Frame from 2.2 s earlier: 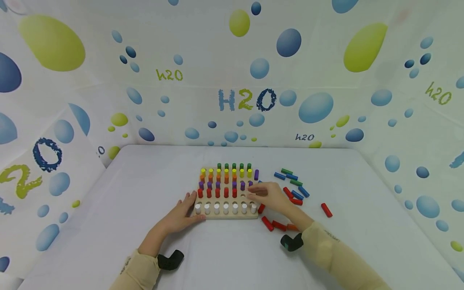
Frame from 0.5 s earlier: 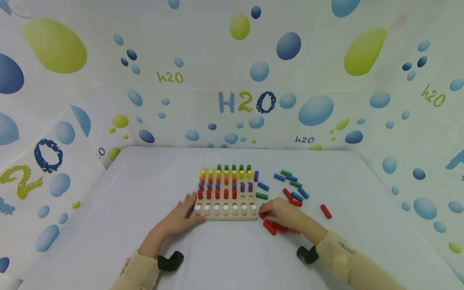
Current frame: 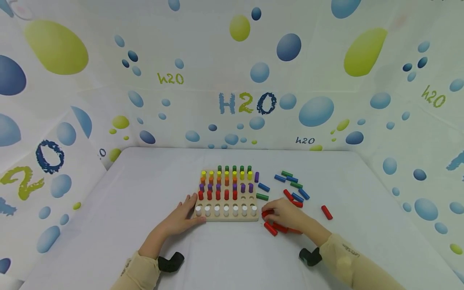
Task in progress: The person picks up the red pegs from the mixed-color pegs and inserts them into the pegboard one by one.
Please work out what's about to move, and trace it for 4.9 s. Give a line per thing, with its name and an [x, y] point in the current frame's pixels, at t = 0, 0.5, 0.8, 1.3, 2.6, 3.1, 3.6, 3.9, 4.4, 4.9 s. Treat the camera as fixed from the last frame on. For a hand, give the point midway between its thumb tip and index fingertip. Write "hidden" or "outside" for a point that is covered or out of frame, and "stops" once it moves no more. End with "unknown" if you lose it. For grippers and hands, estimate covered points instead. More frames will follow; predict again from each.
red cylindrical peg: [266, 213] [273, 204] [278, 201] [272, 197] [245, 191] [244, 193] stops
right hand: [257, 216] [267, 205] [271, 200] [266, 195] [239, 189] [238, 191] [238, 193] [238, 192] [239, 193] [244, 193]

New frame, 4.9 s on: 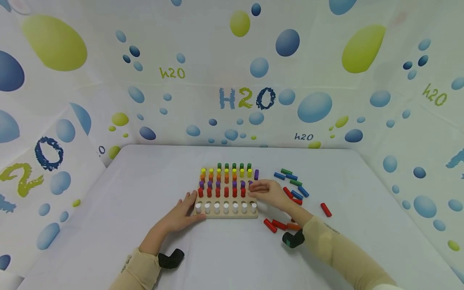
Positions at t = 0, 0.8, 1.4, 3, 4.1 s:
right hand: [244, 190] [263, 191] [278, 198] [286, 220] [286, 214]

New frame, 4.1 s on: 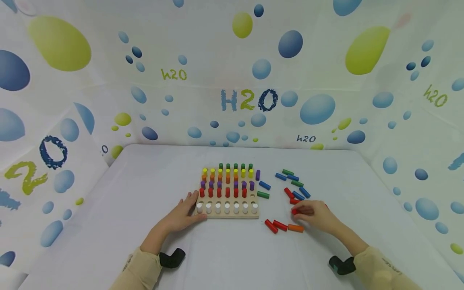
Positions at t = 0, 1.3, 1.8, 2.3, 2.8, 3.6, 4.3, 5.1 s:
red cylindrical peg: [295, 212] [293, 205] [294, 202] [287, 198] [276, 195] [261, 188] [253, 192] [253, 191]
right hand: [288, 214] [287, 208] [286, 203] [280, 199] [270, 195] [254, 188] [247, 191] [247, 190]

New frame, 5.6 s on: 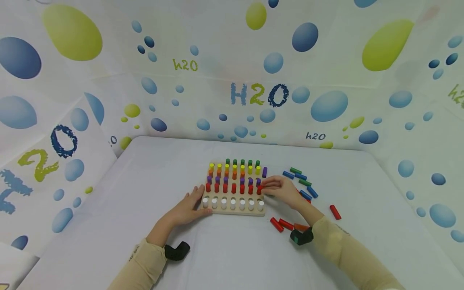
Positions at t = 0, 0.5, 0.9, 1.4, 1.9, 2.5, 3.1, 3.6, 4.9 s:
red cylindrical peg: [286, 225] [286, 225] [286, 225] [286, 225] [286, 225] [286, 225] [282, 226] [280, 226] [285, 214]
right hand: [256, 186] [267, 189] [273, 197] [279, 209] [279, 215] [277, 218] [274, 224] [271, 226] [279, 212]

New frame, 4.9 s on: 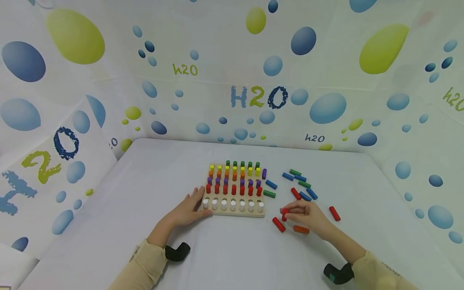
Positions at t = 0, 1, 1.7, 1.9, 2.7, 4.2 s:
red cylindrical peg: [285, 214] [270, 201] [252, 194] [247, 192] [226, 186] [207, 193]
right hand: [278, 212] [265, 200] [247, 192] [242, 190] [219, 185] [200, 192]

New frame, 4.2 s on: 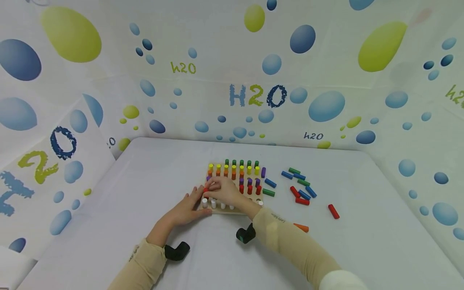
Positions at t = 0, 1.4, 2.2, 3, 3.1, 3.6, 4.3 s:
right hand: [199, 191] [209, 192] [237, 183] [271, 180] [274, 180] [285, 180] [287, 182]

